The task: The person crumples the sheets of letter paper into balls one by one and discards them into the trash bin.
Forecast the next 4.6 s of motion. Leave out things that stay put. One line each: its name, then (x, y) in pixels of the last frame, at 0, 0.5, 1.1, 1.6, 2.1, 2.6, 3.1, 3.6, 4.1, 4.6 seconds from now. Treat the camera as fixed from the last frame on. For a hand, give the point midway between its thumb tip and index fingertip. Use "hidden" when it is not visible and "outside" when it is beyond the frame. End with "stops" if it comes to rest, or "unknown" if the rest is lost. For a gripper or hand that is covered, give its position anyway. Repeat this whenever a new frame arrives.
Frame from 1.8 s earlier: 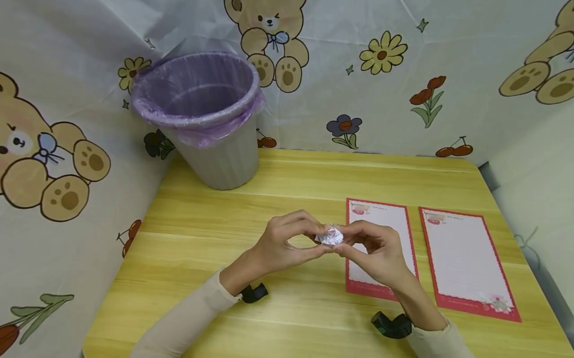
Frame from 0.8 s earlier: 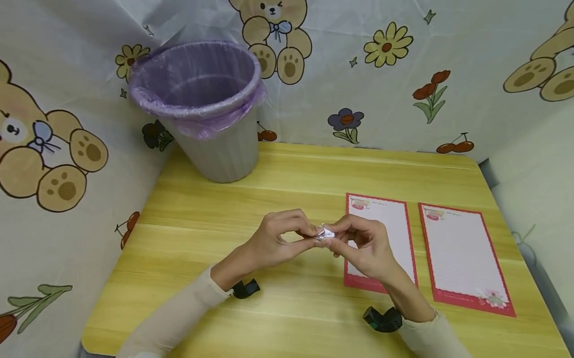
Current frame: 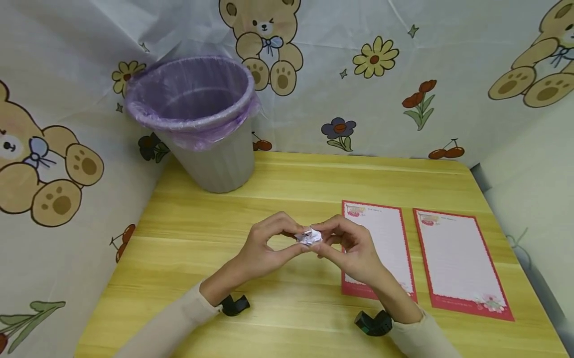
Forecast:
crumpled paper ball: (309, 237) (300, 228) (285, 221) (269, 214) (251, 196) (231, 182) (214, 170) (204, 157) (190, 149) (189, 149)
left hand: (310, 245) (302, 233) (289, 225) (273, 217) (254, 198) (235, 185) (219, 171) (210, 158) (196, 150) (195, 150)
right hand: (318, 242) (310, 232) (307, 213) (309, 198) (304, 184) (290, 175) (286, 163) (276, 154) (277, 138) (271, 118)

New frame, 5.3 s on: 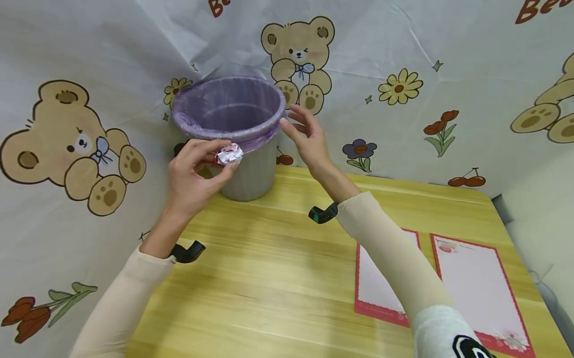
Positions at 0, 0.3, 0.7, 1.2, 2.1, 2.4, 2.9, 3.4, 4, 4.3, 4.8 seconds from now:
crumpled paper ball: (229, 154) (226, 154) (225, 152) (224, 145) (217, 122) (218, 113) (219, 103) (224, 102) (224, 98) (237, 123) hidden
left hand: (233, 156) (232, 155) (230, 153) (228, 146) (222, 123) (223, 113) (226, 102) (231, 100) stops
right hand: (289, 113) (281, 104) stops

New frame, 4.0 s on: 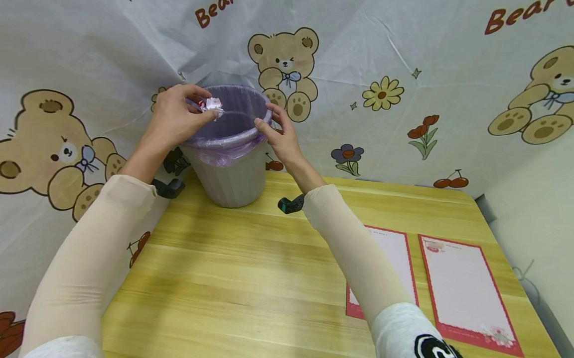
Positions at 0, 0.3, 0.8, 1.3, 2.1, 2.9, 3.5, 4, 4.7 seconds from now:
crumpled paper ball: (212, 105) (225, 129) hidden hidden hidden hidden hidden hidden hidden
left hand: (217, 103) (218, 102) (220, 104) (220, 106) (224, 129) (236, 162) (252, 187) (268, 203) (297, 229)
right hand: (265, 112) (266, 112) (266, 111) (266, 111) (266, 112) (278, 123) (303, 158) (327, 190) (374, 222)

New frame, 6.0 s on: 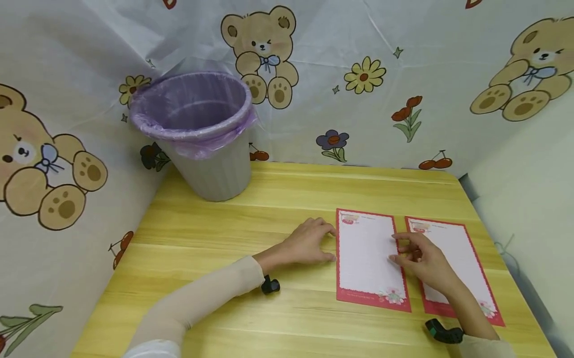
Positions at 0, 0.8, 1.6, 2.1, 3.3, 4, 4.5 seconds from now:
red-bordered letter paper: (370, 257) (362, 261) (361, 269) (357, 267) (352, 260) (338, 258) (339, 264)
left hand: (341, 248) (340, 254) (339, 257) (338, 253) (320, 239) (322, 225) (321, 233)
right hand: (397, 249) (392, 257) (387, 273) (386, 271) (383, 253) (366, 253) (366, 259)

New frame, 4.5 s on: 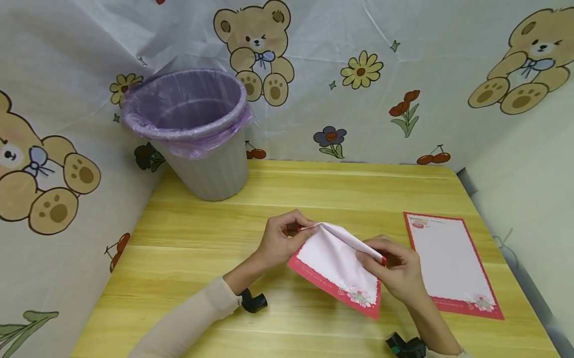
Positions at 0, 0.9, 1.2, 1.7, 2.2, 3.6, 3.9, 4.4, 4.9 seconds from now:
red-bordered letter paper: (338, 263) (329, 252) (331, 249) (333, 245) (330, 244) (330, 236) (334, 234) (337, 234) (322, 225)
left hand: (319, 232) (326, 239) (326, 238) (333, 242) (337, 237) (326, 231) (329, 231) (332, 233) (316, 217)
right hand: (365, 257) (345, 236) (345, 235) (345, 234) (341, 236) (340, 239) (344, 236) (349, 234) (355, 240)

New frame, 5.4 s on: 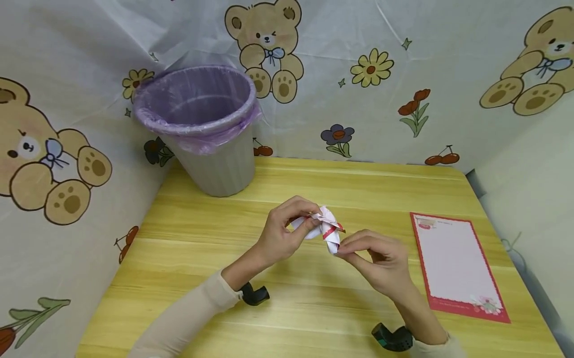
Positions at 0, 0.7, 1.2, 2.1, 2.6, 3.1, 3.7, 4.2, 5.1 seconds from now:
red-bordered letter paper: (326, 227) (333, 235) (335, 230) (334, 230) (341, 238) (338, 241) (338, 240) (352, 236) (347, 241)
left hand: (324, 220) (332, 234) (338, 235) (335, 237) (339, 249) (334, 248) (334, 242) (334, 244) (338, 255)
right hand: (348, 256) (346, 243) (351, 239) (345, 237) (347, 240) (338, 244) (346, 244) (367, 233) (356, 243)

